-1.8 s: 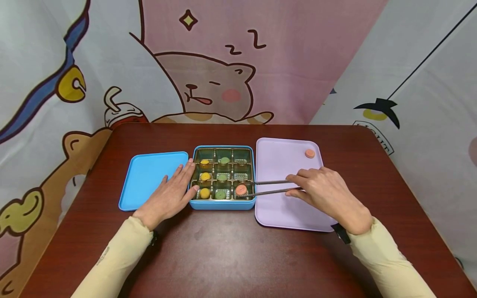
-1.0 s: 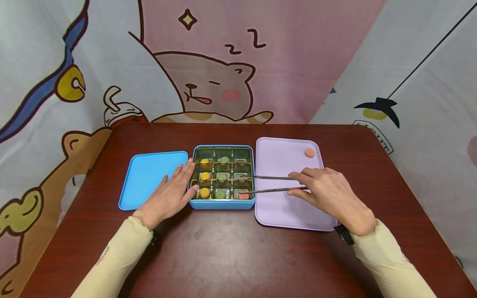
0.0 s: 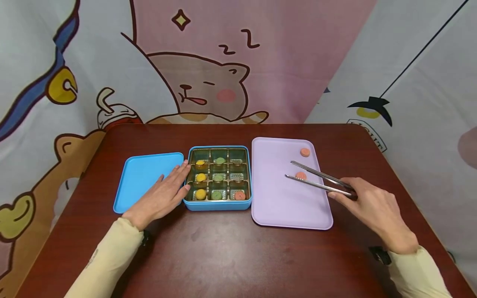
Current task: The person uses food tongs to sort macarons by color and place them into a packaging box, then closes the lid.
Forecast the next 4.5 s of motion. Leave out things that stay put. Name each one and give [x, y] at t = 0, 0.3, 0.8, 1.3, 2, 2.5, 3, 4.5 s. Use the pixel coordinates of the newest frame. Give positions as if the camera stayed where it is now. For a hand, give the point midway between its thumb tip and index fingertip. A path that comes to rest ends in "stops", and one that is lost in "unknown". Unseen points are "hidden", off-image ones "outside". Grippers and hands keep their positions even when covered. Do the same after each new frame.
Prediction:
metal food tongs: [323, 181] [331, 184] [333, 186] [331, 185] [330, 186] [330, 186] [330, 186] [313, 179]
pink macaron: [300, 176] [300, 176] [300, 176] [300, 176] [301, 176] [301, 176] [300, 177] [280, 170]
right hand: [343, 191] [351, 193] [355, 196] [353, 196] [353, 196] [353, 196] [353, 196] [333, 187]

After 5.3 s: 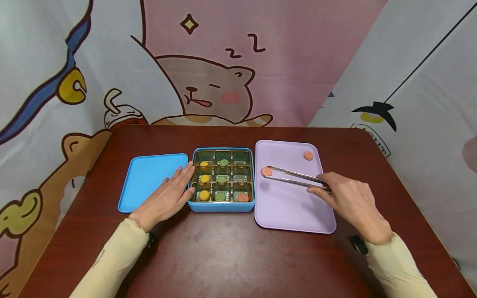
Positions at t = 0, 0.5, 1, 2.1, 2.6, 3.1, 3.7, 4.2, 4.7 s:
metal food tongs: [302, 180] [292, 179] [286, 177] [279, 173] [279, 172] [286, 171] [306, 167] [324, 165] [333, 165]
pink macaron: [266, 171] [254, 172] [247, 173] [241, 174] [242, 180] stops
right hand: [319, 188] [308, 185] [299, 181] [289, 176] [289, 176] [300, 178] [326, 175] [343, 176] [353, 174]

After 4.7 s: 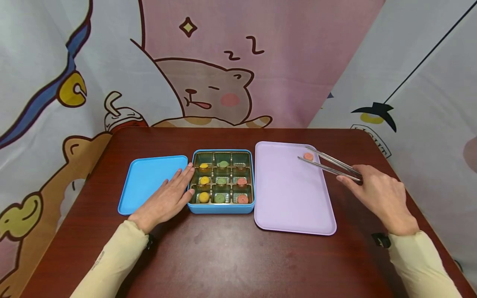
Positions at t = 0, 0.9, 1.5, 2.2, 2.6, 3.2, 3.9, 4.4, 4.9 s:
metal food tongs: [332, 166] [336, 166] [333, 167] [330, 168] [329, 168] [330, 168] [326, 171] [322, 171] [318, 171]
pink macaron: [308, 156] [308, 156] [306, 158] [301, 159] [301, 159] [301, 160] [297, 162] [291, 162] [286, 162]
right hand: [352, 175] [355, 177] [352, 178] [350, 178] [349, 178] [349, 179] [347, 180] [342, 180] [338, 180]

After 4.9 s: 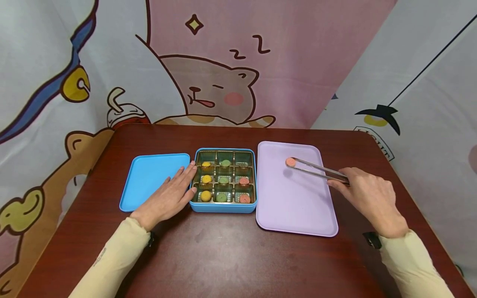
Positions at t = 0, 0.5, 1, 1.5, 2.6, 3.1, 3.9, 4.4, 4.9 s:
metal food tongs: [321, 172] [315, 171] [306, 169] [296, 167] [282, 162] [279, 161] [276, 158] [280, 158] [296, 165]
pink macaron: [290, 162] [283, 161] [271, 159] [261, 159] [246, 159] [245, 159] [243, 160] [243, 164] [243, 164]
right hand: [341, 182] [335, 181] [323, 177] [313, 175] [296, 170] [293, 170] [289, 166] [294, 166] [314, 173]

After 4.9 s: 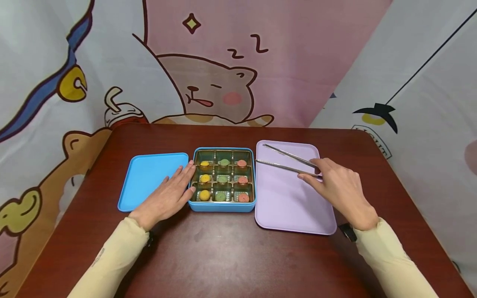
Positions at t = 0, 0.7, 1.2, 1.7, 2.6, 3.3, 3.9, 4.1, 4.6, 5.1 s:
metal food tongs: [294, 164] [328, 176] [351, 185] [363, 191] [362, 195] [377, 207] stops
right hand: [312, 172] [347, 188] [367, 195] [379, 202] [377, 201] [314, 184] [269, 193] [263, 193] [259, 194] [257, 197]

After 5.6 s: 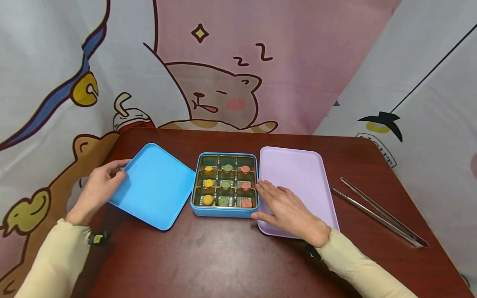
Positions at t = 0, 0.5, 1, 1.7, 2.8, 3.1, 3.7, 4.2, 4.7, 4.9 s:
blue square box lid: [153, 186] [150, 175] [163, 153] [210, 139] [233, 129] [232, 134] [230, 145] [229, 152] [228, 165] [227, 170]
left hand: [131, 166] [127, 154] [135, 136] [181, 123] [197, 132] [195, 135] [197, 148] [200, 153] [201, 166] [201, 170]
right hand: [260, 201] [260, 200] [260, 193] [256, 154] [277, 136] [276, 138] [277, 143] [273, 150] [265, 167] [263, 177]

